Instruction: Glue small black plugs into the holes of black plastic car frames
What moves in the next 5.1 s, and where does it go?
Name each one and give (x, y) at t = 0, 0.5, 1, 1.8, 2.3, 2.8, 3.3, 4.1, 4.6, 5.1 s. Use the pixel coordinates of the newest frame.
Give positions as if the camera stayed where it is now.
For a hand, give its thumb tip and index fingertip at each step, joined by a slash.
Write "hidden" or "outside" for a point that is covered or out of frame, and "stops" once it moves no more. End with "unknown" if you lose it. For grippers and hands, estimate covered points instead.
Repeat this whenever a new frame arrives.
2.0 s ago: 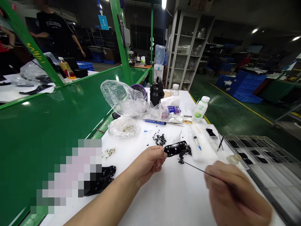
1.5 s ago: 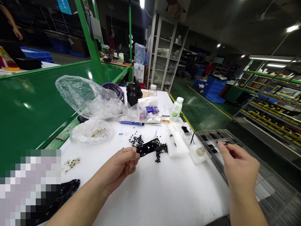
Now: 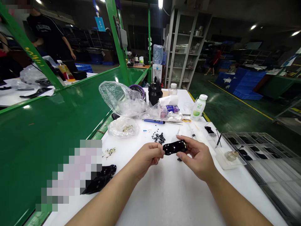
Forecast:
black plastic car frame: (174, 148) (175, 146) (174, 146) (175, 145) (171, 145) (181, 156) stops
thin metal glue applicator rod: (238, 150) (238, 150) (238, 150) (238, 150) (237, 149) (236, 149) (206, 171) (189, 164) (211, 169) (224, 160)
left hand: (165, 154)/(161, 155) (166, 152)/(164, 155) (165, 152)/(163, 156) (166, 150)/(160, 156) (164, 149)/(153, 151) (169, 158)/(161, 161) (166, 157)/(162, 162) (168, 158)/(164, 164) (167, 158)/(163, 163) (168, 157)/(160, 162)
right hand: (177, 153)/(175, 137) (178, 150)/(176, 136) (177, 150)/(176, 136) (178, 150)/(176, 136) (235, 148)/(238, 129) (237, 148)/(237, 148) (217, 174)/(218, 174) (191, 170)/(190, 167) (207, 176)/(210, 171) unknown

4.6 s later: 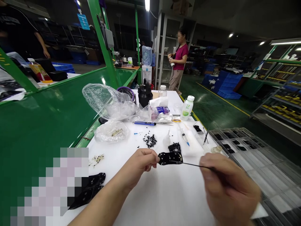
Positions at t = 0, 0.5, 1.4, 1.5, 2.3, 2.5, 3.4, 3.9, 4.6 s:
black plastic car frame: (170, 158) (169, 157) (168, 149) (166, 149) (166, 146) (167, 146) (167, 151) (169, 146) (169, 147)
thin metal glue applicator rod: (198, 166) (209, 156) (220, 145) stops
left hand: (158, 160)/(155, 166) (159, 159)/(151, 164) (155, 151)/(155, 155) (156, 151)/(155, 156) (145, 143)/(143, 147) (100, 131)/(101, 139) (128, 149)/(132, 152) (143, 145)/(144, 146) (143, 149)/(141, 151)

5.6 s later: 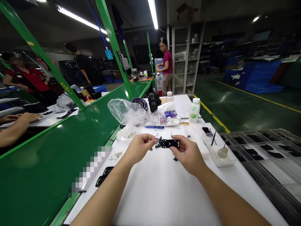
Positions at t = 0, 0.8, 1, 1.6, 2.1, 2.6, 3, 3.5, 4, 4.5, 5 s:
black plastic car frame: (169, 144) (172, 144) (172, 144) (171, 142) (178, 136) (177, 136) (176, 137) (175, 139) (174, 139) (173, 141) (172, 142)
left hand: (157, 141)/(155, 145) (155, 143)/(158, 144) (157, 143)/(158, 143) (155, 139)/(157, 141) (160, 146)/(162, 148) (160, 149)/(164, 150) (172, 158)/(174, 162) (160, 155)/(165, 158) (162, 155)/(164, 157) (158, 143)/(156, 144) (160, 144)/(157, 143)
right hand: (171, 148)/(171, 138) (175, 145)/(175, 134) (175, 143)/(175, 132) (173, 143)/(175, 134) (180, 137)/(183, 128) (178, 138)/(182, 129) (178, 139)/(181, 130) (176, 141)/(179, 131) (176, 142)/(178, 131) (176, 143)/(177, 132) (174, 144)/(175, 134)

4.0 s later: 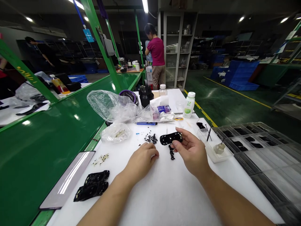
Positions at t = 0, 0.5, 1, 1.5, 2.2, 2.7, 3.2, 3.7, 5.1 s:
black plastic car frame: (171, 138) (170, 140) (169, 141) (167, 144) (164, 148) (162, 147) (165, 150) stops
left hand: (157, 155)/(159, 157) (153, 144)/(150, 144) (155, 144)/(151, 143) (156, 145)/(151, 143) (157, 147)/(153, 145) (155, 148)/(152, 145) (157, 151)/(154, 146) stops
right hand: (174, 142)/(175, 129) (173, 142)/(174, 130) (172, 144)/(172, 132) (170, 147)/(168, 135) (167, 150)/(164, 139) (168, 155)/(167, 134) (222, 141)/(222, 140) unknown

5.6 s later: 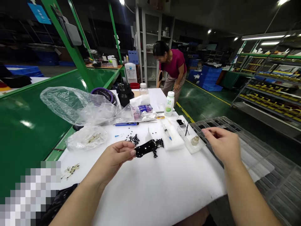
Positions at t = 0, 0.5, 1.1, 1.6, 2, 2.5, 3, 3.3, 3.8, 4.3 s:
black plastic car frame: (145, 149) (146, 148) (146, 150) (146, 149) (145, 151) (147, 156) (146, 152) stops
thin metal glue applicator rod: (200, 134) (157, 148) (146, 153) (149, 154) (167, 148) (184, 142) (196, 137) stops
right hand: (203, 131)/(203, 132) (166, 153)/(166, 149) (153, 157)/(150, 155) (153, 157)/(151, 154) unknown

